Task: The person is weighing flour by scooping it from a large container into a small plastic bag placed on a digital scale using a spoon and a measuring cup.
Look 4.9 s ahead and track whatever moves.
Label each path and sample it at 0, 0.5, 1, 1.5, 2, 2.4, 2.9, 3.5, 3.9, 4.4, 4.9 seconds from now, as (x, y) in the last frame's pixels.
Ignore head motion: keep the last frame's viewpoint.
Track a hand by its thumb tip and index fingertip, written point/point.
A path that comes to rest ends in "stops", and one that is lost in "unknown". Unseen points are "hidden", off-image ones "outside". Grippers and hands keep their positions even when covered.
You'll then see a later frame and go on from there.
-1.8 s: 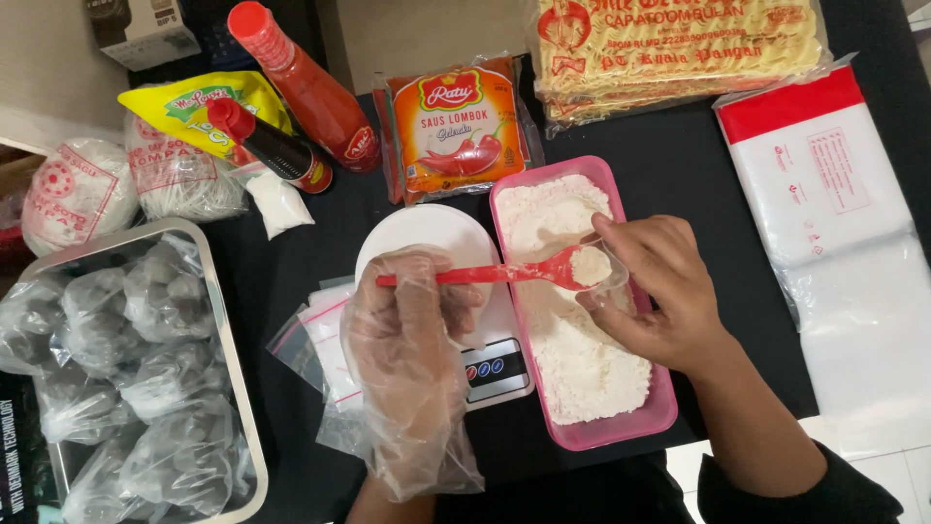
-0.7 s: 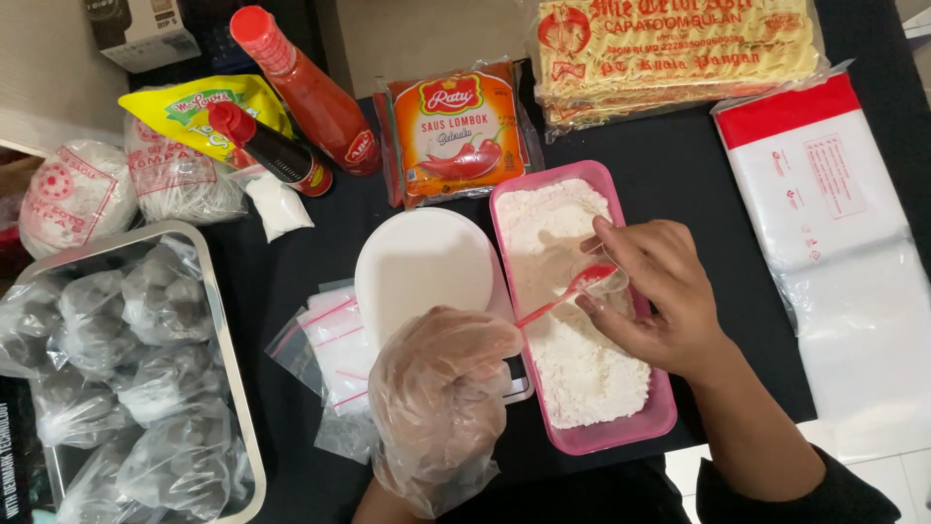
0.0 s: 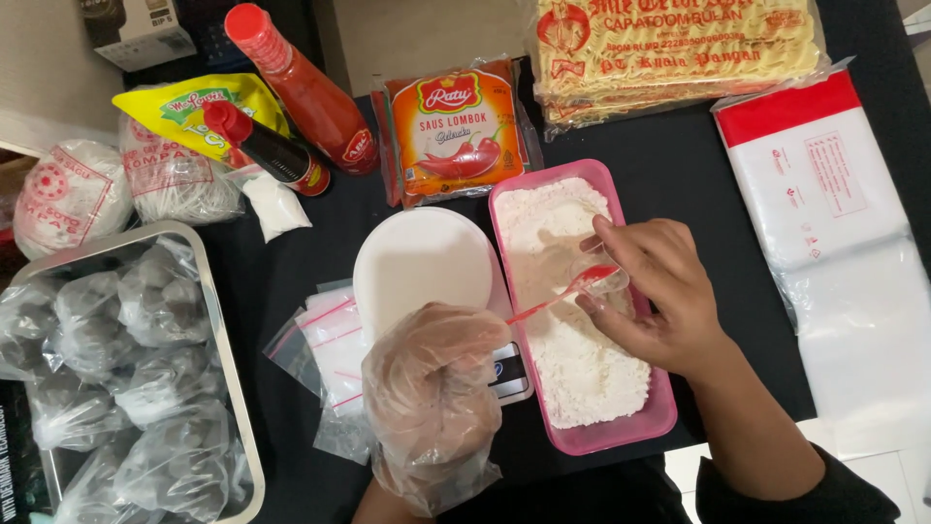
red plastic spoon: (535, 309) (479, 304) (525, 299) (501, 292) (499, 292) (499, 293) (498, 293) (489, 283) (512, 289) (486, 282) (513, 289)
small clear zip bag of flour: (608, 288) (610, 267) stops
left hand: (477, 340)/(494, 328) (380, 355)/(406, 336) (493, 281)/(506, 279) (446, 261)/(468, 268) (439, 262)/(469, 275) (444, 264)/(469, 272) (441, 264)/(466, 272) (431, 258)/(455, 270) (473, 272)/(500, 279) (426, 261)/(452, 267) (477, 266)/(498, 282)
right hand: (579, 293)/(601, 229) (590, 283)/(616, 218) (593, 285)/(619, 218) (588, 295)/(613, 226) (590, 293)/(612, 219) (590, 294)/(609, 218) (588, 294)/(609, 219) (593, 289)/(617, 216) stops

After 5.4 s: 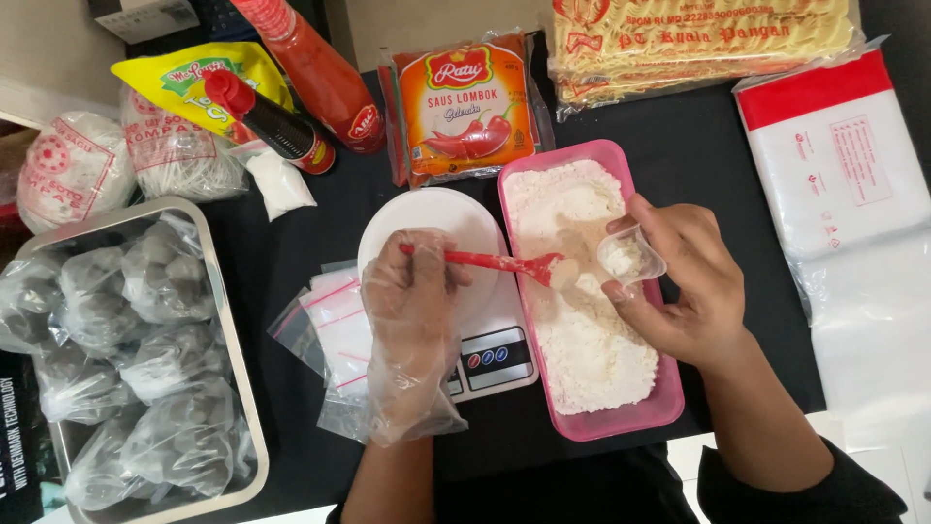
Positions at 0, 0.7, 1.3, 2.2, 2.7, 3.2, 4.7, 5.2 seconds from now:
red plastic spoon: (489, 262) (469, 260) (571, 305) (517, 284) stops
small clear zip bag of flour: (628, 258) (621, 257) (619, 274) (638, 248) (636, 249) (612, 240) (616, 246) (371, 274)
left hand: (428, 240)/(453, 243) (386, 247)/(413, 247) (567, 356)/(552, 334) (518, 295)/(447, 212) (632, 293)/(643, 236) (594, 232)/(568, 238) (581, 265)/(571, 213) (319, 265)/(345, 252)
right hand: (608, 274)/(641, 200) (599, 278)/(628, 202) (600, 276)/(617, 211) (613, 271)/(655, 195) (627, 254)/(659, 190) (679, 227)/(683, 179) (682, 219)/(677, 237) (718, 208)/(732, 172)

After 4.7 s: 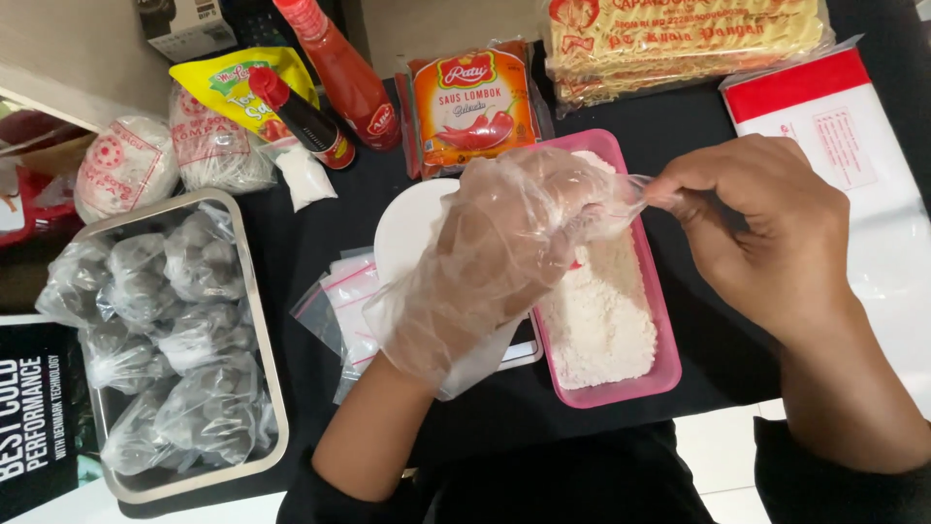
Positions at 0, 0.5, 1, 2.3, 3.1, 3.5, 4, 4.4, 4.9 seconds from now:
small clear zip bag of flour: (607, 208) (392, 213) (426, 239) (428, 233) (407, 235) (407, 235) (407, 235) (422, 233) (369, 216)
left hand: (576, 227)/(566, 179) (347, 216)/(369, 205) (392, 213)/(400, 213) (389, 204)/(387, 184) (166, 237)/(169, 232) (200, 231)/(207, 224) (372, 201)/(377, 191) (404, 188)/(410, 201) (358, 229)/(375, 222)
right hand: (665, 182)/(660, 195) (699, 175)/(708, 141) (675, 168)/(683, 137) (666, 173)/(670, 142) (702, 175)/(703, 146) (687, 176)/(690, 150) (668, 177)/(666, 153) (665, 174)/(661, 157) (658, 179)/(651, 161)

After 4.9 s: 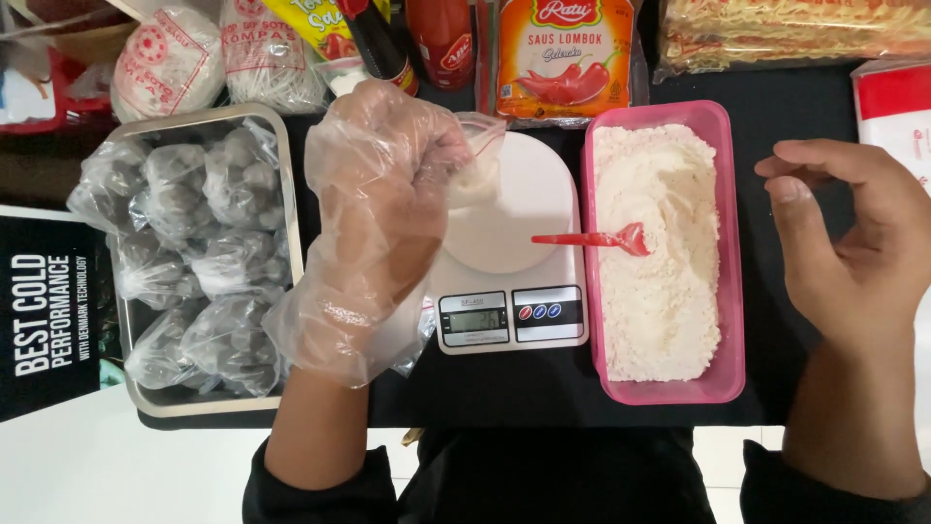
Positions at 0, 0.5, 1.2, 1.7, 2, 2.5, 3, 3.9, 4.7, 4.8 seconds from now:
red plastic spoon: (591, 239) (591, 239) (591, 239) (591, 239) (591, 239) (591, 239) (591, 239) (605, 254) (647, 267) (646, 295)
small clear zip bag of flour: (471, 164) (756, 236) (746, 255) (736, 258) (739, 255) (741, 255) (800, 213) (828, 194) (841, 192) (838, 194)
left hand: (437, 177)/(457, 172) (707, 239)/(678, 232) (733, 269)/(740, 229) (691, 250)/(724, 237) (689, 270)/(726, 249) (683, 262)/(716, 244) (533, 246)/(470, 163) (629, 258)/(638, 252) (654, 290)/(692, 276) (642, 316)/(681, 309)
right hand: (787, 173)/(783, 151) (781, 279)/(735, 201) (767, 243)/(715, 236) (662, 328)/(682, 180) (680, 272)/(684, 182) (720, 279)/(678, 195) (774, 260)/(748, 162) (813, 222)/(801, 160) stops

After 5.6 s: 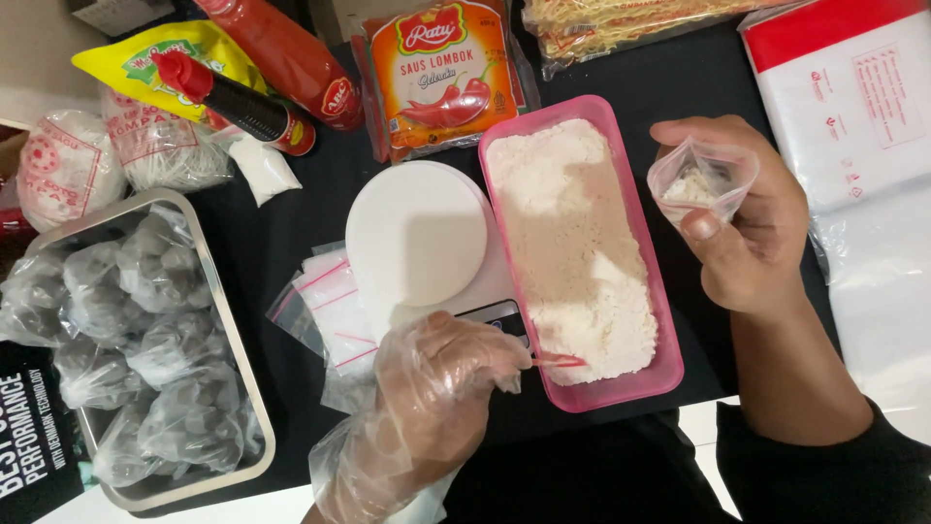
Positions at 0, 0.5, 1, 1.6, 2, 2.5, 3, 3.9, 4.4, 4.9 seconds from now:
red plastic spoon: (535, 360) (514, 259) (514, 187) (523, 185) (588, 275) (549, 329) (527, 298) (553, 287) (494, 237) (482, 241)
small clear zip bag of flour: (700, 183) (704, 182) (702, 181) (704, 179) (701, 180) (695, 178) (695, 178) (685, 184) (654, 193) (636, 205)
left hand: (476, 357)/(517, 372) (506, 247)/(512, 245) (505, 168)/(517, 156) (518, 199)/(526, 201) (560, 322)/(598, 300) (470, 342)/(522, 355) (479, 279)/(503, 289) (509, 276)/(526, 276) (463, 244)/(470, 240) (420, 227)/(444, 221)
right hand: (695, 210)/(672, 142) (697, 206)/(674, 134) (696, 204)/(674, 129) (696, 204)/(677, 132) (692, 205)/(679, 137) (687, 206)/(668, 132) (687, 205)/(670, 131) (679, 207)/(658, 137) (645, 218)/(627, 154) (616, 228)/(600, 157)

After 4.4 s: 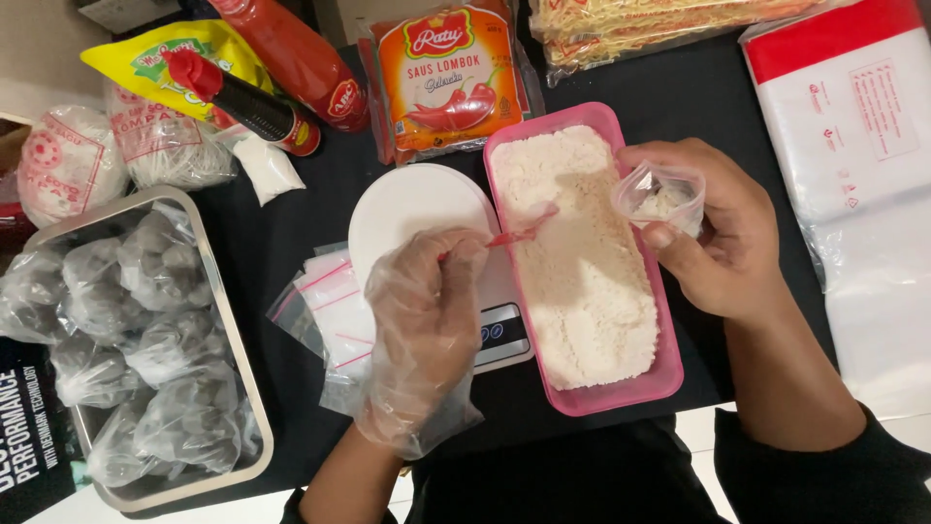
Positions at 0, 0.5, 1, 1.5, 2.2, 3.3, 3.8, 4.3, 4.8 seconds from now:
red plastic spoon: (500, 240) (488, 244) (477, 244) (485, 241) (483, 240) (440, 231) (557, 279) (448, 236) (493, 243)
small clear zip bag of flour: (659, 199) (640, 211) (614, 228) (631, 213) (630, 215) (616, 225) (629, 224) (651, 210) (658, 207)
left hand: (470, 246)/(477, 242) (426, 229)/(449, 224) (405, 239)/(429, 235) (415, 248)/(437, 244) (410, 251)/(432, 248) (333, 226)/(371, 231) (537, 344)/(534, 307) (338, 278)/(372, 265) (434, 239)/(461, 242)
right hand: (650, 224)/(632, 161) (620, 233)/(606, 163) (588, 272)/(592, 162) (596, 255)/(608, 151) (596, 259)/(604, 162) (580, 263)/(589, 172) (591, 244)/(604, 169) (613, 243)/(637, 155) (619, 235)/(647, 149)

